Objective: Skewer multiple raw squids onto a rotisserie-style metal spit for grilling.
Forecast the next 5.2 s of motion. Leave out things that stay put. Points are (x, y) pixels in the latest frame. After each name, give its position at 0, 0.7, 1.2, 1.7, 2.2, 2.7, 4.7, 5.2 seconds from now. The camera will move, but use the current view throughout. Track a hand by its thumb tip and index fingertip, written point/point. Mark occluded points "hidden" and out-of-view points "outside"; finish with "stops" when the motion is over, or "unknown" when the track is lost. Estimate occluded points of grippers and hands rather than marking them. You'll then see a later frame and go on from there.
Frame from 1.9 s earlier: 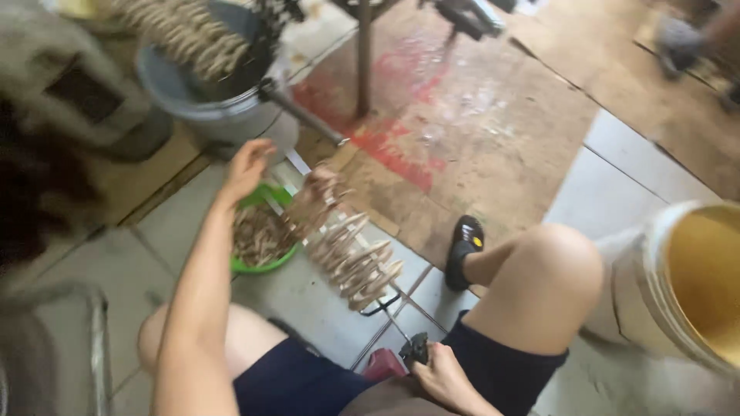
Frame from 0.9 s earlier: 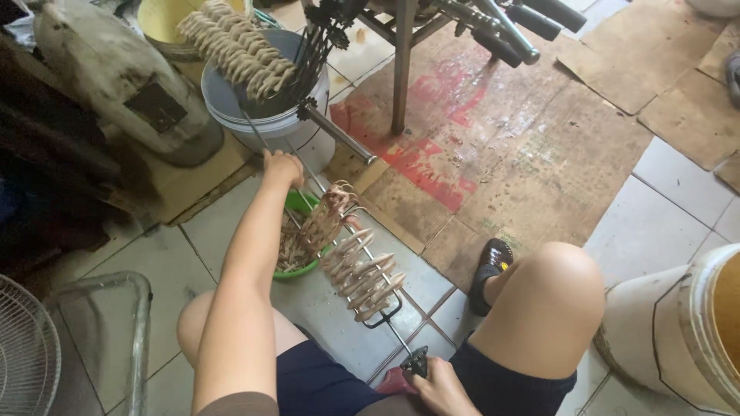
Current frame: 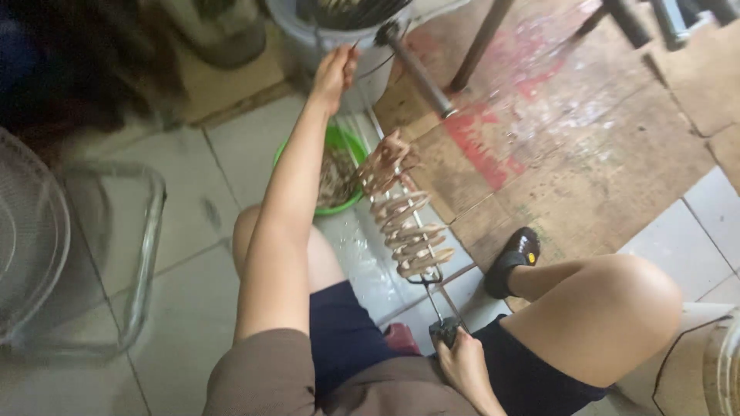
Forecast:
three-pronged metal spit loaded with squid: (399, 202) (397, 202) (394, 202) (388, 202) (392, 198) (412, 190) hidden hidden
raw squid piece: (348, 60) (343, 51) (344, 43) (368, 64) (400, 109) (403, 121) hidden hidden
raw squid piece: hidden hidden hidden hidden hidden hidden (302, 78) (271, 41)
left hand: (341, 46)/(355, 55) (344, 41)/(357, 46) (348, 43)/(360, 42) (375, 71)/(381, 73) (399, 83)/(410, 99) (304, 103)/(302, 106) (283, 57)/(292, 56) (262, 25)/(266, 16)
right hand: (435, 337)/(443, 337) (437, 334)/(447, 340) (433, 332)/(443, 338) (429, 337)/(434, 342) (428, 334)/(438, 343) (446, 333)/(458, 344) unknown

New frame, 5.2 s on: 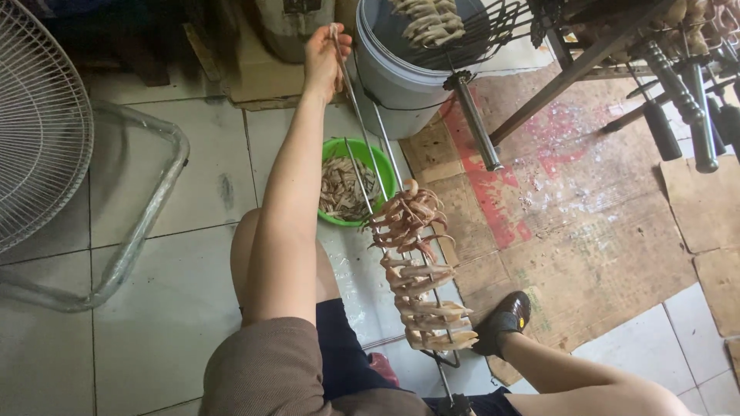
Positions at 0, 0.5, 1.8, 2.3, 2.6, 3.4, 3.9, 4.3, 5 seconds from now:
three-pronged metal spit loaded with squid: hidden (412, 254) (427, 237) (426, 238) (424, 236) (429, 237) (429, 239) (435, 236) (429, 241)
raw squid piece: (339, 49) (359, 69) (397, 116) (393, 111) (392, 112) (400, 146) (418, 180) (413, 181) hidden
left hand: (336, 32)/(342, 27) (362, 63)/(370, 58) (373, 119)/(379, 118) (367, 109)/(374, 113) (374, 110)/(373, 111) (366, 129)/(388, 124) (403, 178)/(433, 167) unknown

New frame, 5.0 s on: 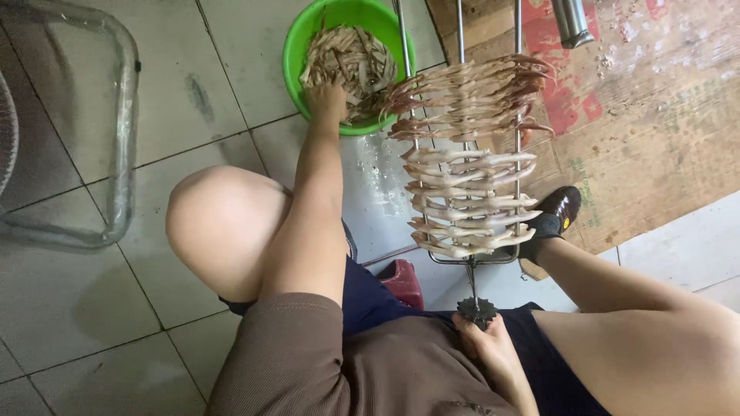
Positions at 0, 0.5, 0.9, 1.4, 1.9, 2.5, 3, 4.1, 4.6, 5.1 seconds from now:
three-pronged metal spit loaded with squid: (466, 150) (472, 141) (467, 139) (470, 148) (467, 150) (469, 148) (459, 145) hidden hidden (429, 168)
raw squid piece: hidden hidden hidden hidden hidden hidden (342, 57) outside outside outside
left hand: (341, 103)/(334, 101) (344, 70)/(345, 64) (340, 59)/(344, 54) (349, 84)/(352, 82) (359, 108)/(360, 105) (351, 73)/(350, 69) (354, 69)/(351, 65) outside outside outside

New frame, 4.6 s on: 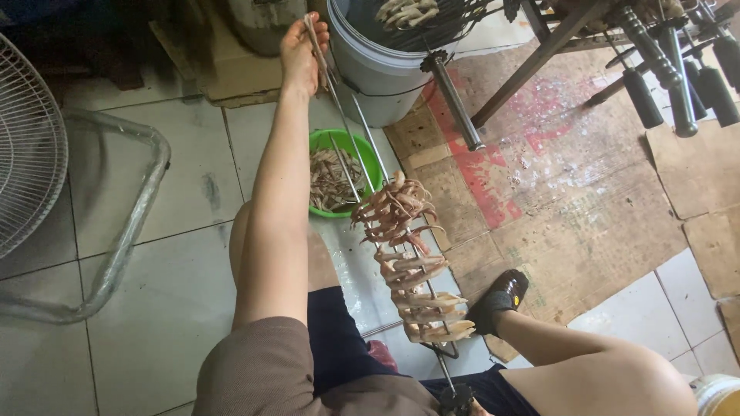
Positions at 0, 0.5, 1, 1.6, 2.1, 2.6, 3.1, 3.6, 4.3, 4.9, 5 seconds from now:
three-pronged metal spit loaded with squid: hidden (395, 262) (401, 234) (407, 230) (400, 228) (403, 231) (401, 229) (402, 230) (409, 217) (411, 221) (412, 232)
raw squid piece: (317, 49) (334, 56) (381, 112) (372, 86) (381, 78) (385, 86) (382, 82) (384, 81) (428, 136) (429, 154) (427, 167)
left hand: (312, 26)/(316, 14) (322, 42)/(331, 37) (376, 111)/(386, 112) (379, 124)/(378, 104) (381, 82)/(389, 86) (382, 86)/(394, 88) (375, 83)/(388, 83) (374, 82)/(388, 82) (438, 119)/(445, 131) (331, 120)/(332, 125) (318, 157)/(320, 159)

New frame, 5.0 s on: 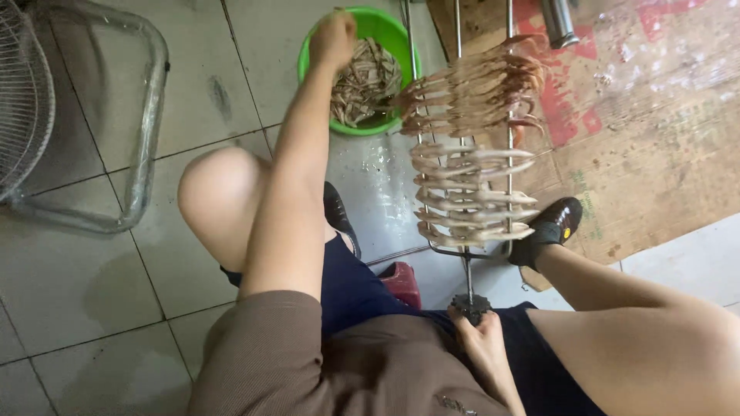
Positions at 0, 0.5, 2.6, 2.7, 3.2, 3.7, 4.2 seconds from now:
three-pronged metal spit loaded with squid: (462, 142) (476, 164) hidden (462, 149) (454, 145) (464, 140) (468, 140)
raw squid piece: (497, 49) (520, 64) hidden hidden hidden hidden hidden
left hand: (347, 31)/(351, 32) (386, 112)/(383, 109) outside outside outside outside outside
right hand: (451, 309)/(454, 323) (464, 329)/(467, 342) unknown

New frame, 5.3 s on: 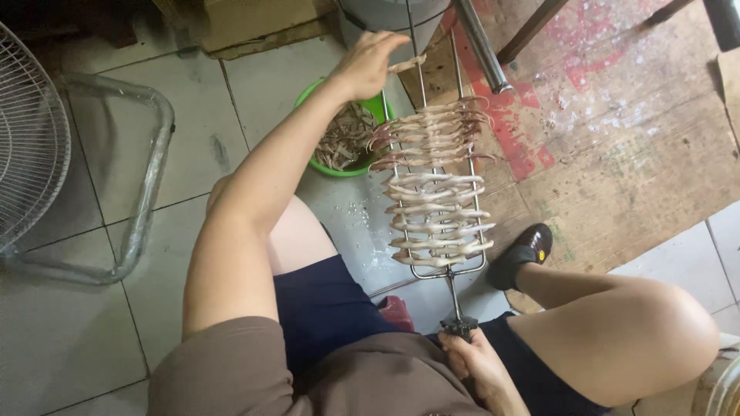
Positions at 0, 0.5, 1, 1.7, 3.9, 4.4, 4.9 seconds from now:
three-pronged metal spit loaded with squid: (432, 176) (430, 178) (439, 186) (439, 199) hidden hidden (439, 165)
raw squid piece: (402, 65) (406, 112) (407, 122) hidden hidden hidden hidden
raw squid piece: hidden hidden hidden hidden outside outside (417, 5)
left hand: (377, 59)/(402, 38) (396, 115)/(427, 101) (342, 98)/(342, 100) (330, 154)/(328, 149) outside outside outside
right hand: (443, 336)/(448, 347) (445, 339)/(447, 346) (445, 343)/(451, 355) (449, 355)/(454, 361) unknown

